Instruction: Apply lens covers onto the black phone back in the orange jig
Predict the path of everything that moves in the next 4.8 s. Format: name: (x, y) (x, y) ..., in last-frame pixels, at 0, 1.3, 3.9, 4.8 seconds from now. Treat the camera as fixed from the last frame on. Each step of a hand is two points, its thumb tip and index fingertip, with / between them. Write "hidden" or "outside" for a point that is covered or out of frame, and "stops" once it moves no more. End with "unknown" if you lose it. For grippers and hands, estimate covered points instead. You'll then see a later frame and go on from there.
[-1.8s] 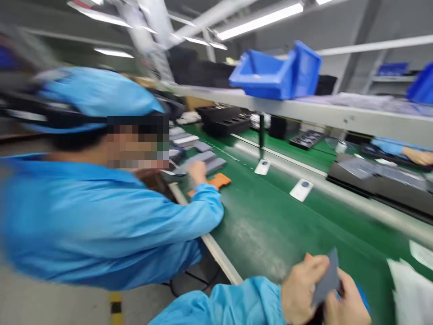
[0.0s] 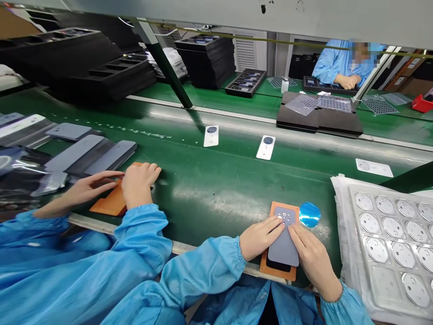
white phone back panel: (284, 236) (282, 237) (310, 194) (341, 163)
white phone back panel: (266, 147) (266, 147) (266, 147) (297, 148)
left hand: (274, 234)/(284, 226) (273, 243)/(282, 226) (283, 202)/(275, 189) (268, 182)/(266, 182)
right hand: (298, 241)/(289, 228) (296, 250)/(287, 229) (282, 207)/(285, 195) (293, 152)/(300, 149)

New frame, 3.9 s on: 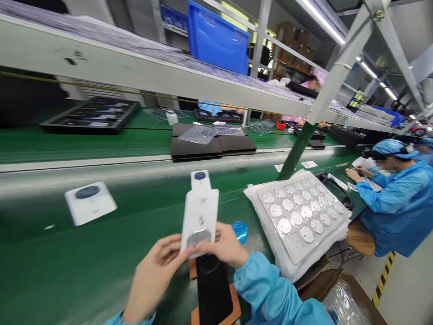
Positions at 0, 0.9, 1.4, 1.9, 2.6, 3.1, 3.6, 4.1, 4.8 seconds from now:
white phone back panel: (200, 221) (224, 182) stops
white phone back panel: (200, 180) (206, 180) (181, 231) (148, 259) (134, 270) (175, 266) (191, 256) (186, 260) (173, 266)
round white lens cover: hidden hidden hidden (273, 197) (208, 260) (201, 266) stops
round blue protective film: hidden hidden (180, 248) (175, 263) (164, 271) hidden hidden hidden (235, 236)
left hand: (195, 244)/(185, 236) (174, 232)/(174, 233) (181, 245)/(182, 242) (165, 259)/(172, 257) (148, 267)/(160, 271) (184, 263)/(198, 252) (194, 268)/(203, 248) (191, 266)/(198, 250) (174, 275)/(186, 259)
right hand: (194, 250)/(198, 234) (202, 183)/(209, 178) (245, 193)/(246, 194) (271, 198)/(276, 193) (215, 272)/(206, 271) (201, 257)/(202, 258) (205, 251)/(201, 252) (207, 249)/(206, 247) (245, 231)/(246, 233)

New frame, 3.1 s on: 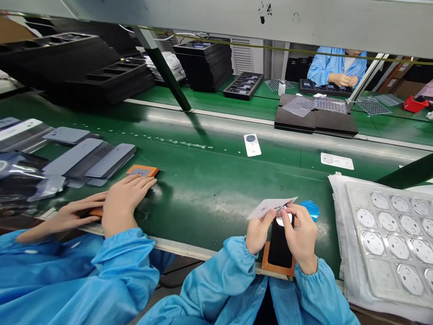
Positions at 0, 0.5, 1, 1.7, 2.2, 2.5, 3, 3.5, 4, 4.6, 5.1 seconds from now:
white phone back panel: (272, 208) (284, 209) (277, 208) (269, 206) (286, 233) (285, 233) (283, 235) (284, 236) (310, 231) (317, 233) (315, 236)
left hand: (275, 209)/(281, 206) (281, 217)/(287, 207) (278, 213)/(281, 204) (267, 212)/(273, 205) (276, 232)/(287, 224) (275, 231)/(281, 222) (274, 237)/(281, 226) (270, 245)/(282, 227) (290, 233)/(287, 232) (294, 233)/(292, 234) (303, 239)/(303, 241)
right hand: (286, 213)/(285, 213) (290, 210)/(287, 209) (289, 208)/(287, 206) (320, 214)/(319, 216) (300, 234)/(290, 223) (297, 231)/(288, 220) (296, 243)/(288, 222) (299, 244)/(287, 227) (315, 229)/(308, 229) (306, 232)/(308, 235) (310, 234)/(309, 233)

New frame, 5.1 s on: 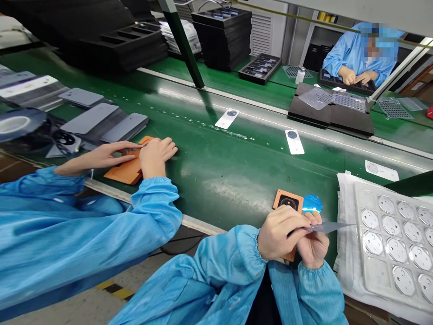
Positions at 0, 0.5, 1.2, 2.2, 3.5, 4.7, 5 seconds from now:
white phone back panel: (325, 227) (313, 182) (335, 223) (372, 151) stops
white phone back panel: (294, 142) (294, 142) (294, 142) (306, 143) (262, 173) (283, 182) (288, 187)
round blue protective film: hidden hidden hidden hidden (265, 191) (291, 192) (295, 193)
left hand: (310, 228)/(309, 230) (290, 203)/(288, 195) (304, 222)/(302, 220) (276, 176)/(277, 177) (266, 182)/(264, 180) (280, 193)/(281, 193) (282, 196)/(287, 192)
right hand: (314, 225)/(312, 225) (297, 216)/(303, 203) (298, 220)/(300, 218) (305, 155)/(318, 151) (319, 219)/(312, 210) (292, 203)/(290, 200) (293, 196)/(290, 195)

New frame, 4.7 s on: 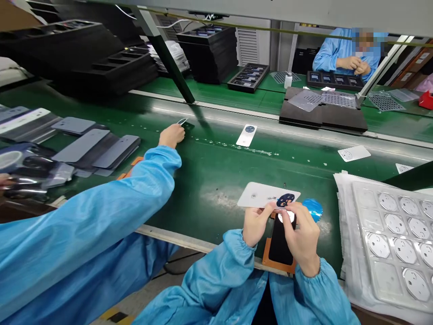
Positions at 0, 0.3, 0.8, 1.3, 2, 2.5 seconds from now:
white phone back panel: (269, 197) (273, 203) (278, 202) (269, 196) (287, 230) (284, 233)
round blue protective film: (286, 200) (290, 201) (296, 202) (301, 203) (311, 210) (311, 210)
left hand: (274, 202)/(277, 201) (276, 206)/(283, 200) (276, 209)/(284, 201) (264, 196)/(270, 192) (279, 228)/(288, 221) (277, 225)/(282, 217)
right hand: (287, 213)/(286, 209) (288, 205)/(285, 204) (288, 205)/(286, 203) (308, 207)/(308, 209) (300, 236)/(292, 224) (297, 231)/(289, 216)

